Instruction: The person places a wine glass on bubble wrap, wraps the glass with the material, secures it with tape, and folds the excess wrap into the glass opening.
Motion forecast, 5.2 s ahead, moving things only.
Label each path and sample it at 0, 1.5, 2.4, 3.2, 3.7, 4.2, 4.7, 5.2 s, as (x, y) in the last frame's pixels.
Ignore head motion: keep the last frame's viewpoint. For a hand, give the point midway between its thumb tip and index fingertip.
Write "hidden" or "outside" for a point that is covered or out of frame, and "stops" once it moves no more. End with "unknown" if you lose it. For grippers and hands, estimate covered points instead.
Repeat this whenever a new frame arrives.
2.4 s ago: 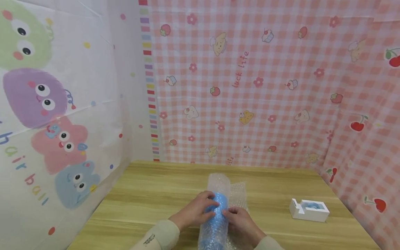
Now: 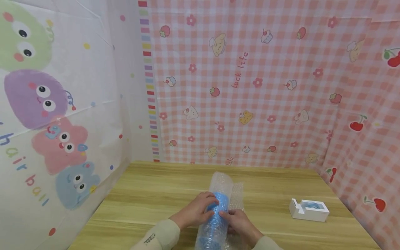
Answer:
left hand: (214, 204) (215, 205) (216, 203) (217, 205) (220, 207) (222, 207) (222, 207) (220, 205)
right hand: (221, 209) (222, 208) (224, 208) (224, 208) (225, 211) (233, 216) (231, 214) (229, 211)

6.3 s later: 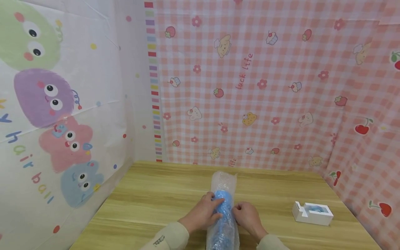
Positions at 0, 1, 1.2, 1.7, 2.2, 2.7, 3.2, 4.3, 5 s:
left hand: (222, 203) (213, 202) (214, 206) (214, 202) (214, 203) (216, 195) stops
right hand: (232, 208) (224, 201) (222, 201) (222, 201) (220, 203) (218, 207) (215, 210) (220, 213) (259, 188)

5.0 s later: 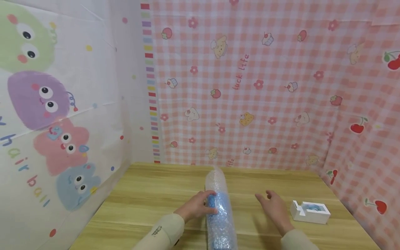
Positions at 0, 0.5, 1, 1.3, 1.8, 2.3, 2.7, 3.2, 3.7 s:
white tape dispenser: (311, 212) (311, 212) (308, 212) (308, 211) (304, 204) (299, 202) stops
right hand: (257, 188) (303, 190) (311, 205) (308, 201) (299, 192) (298, 195) (301, 200) (301, 203) (301, 199)

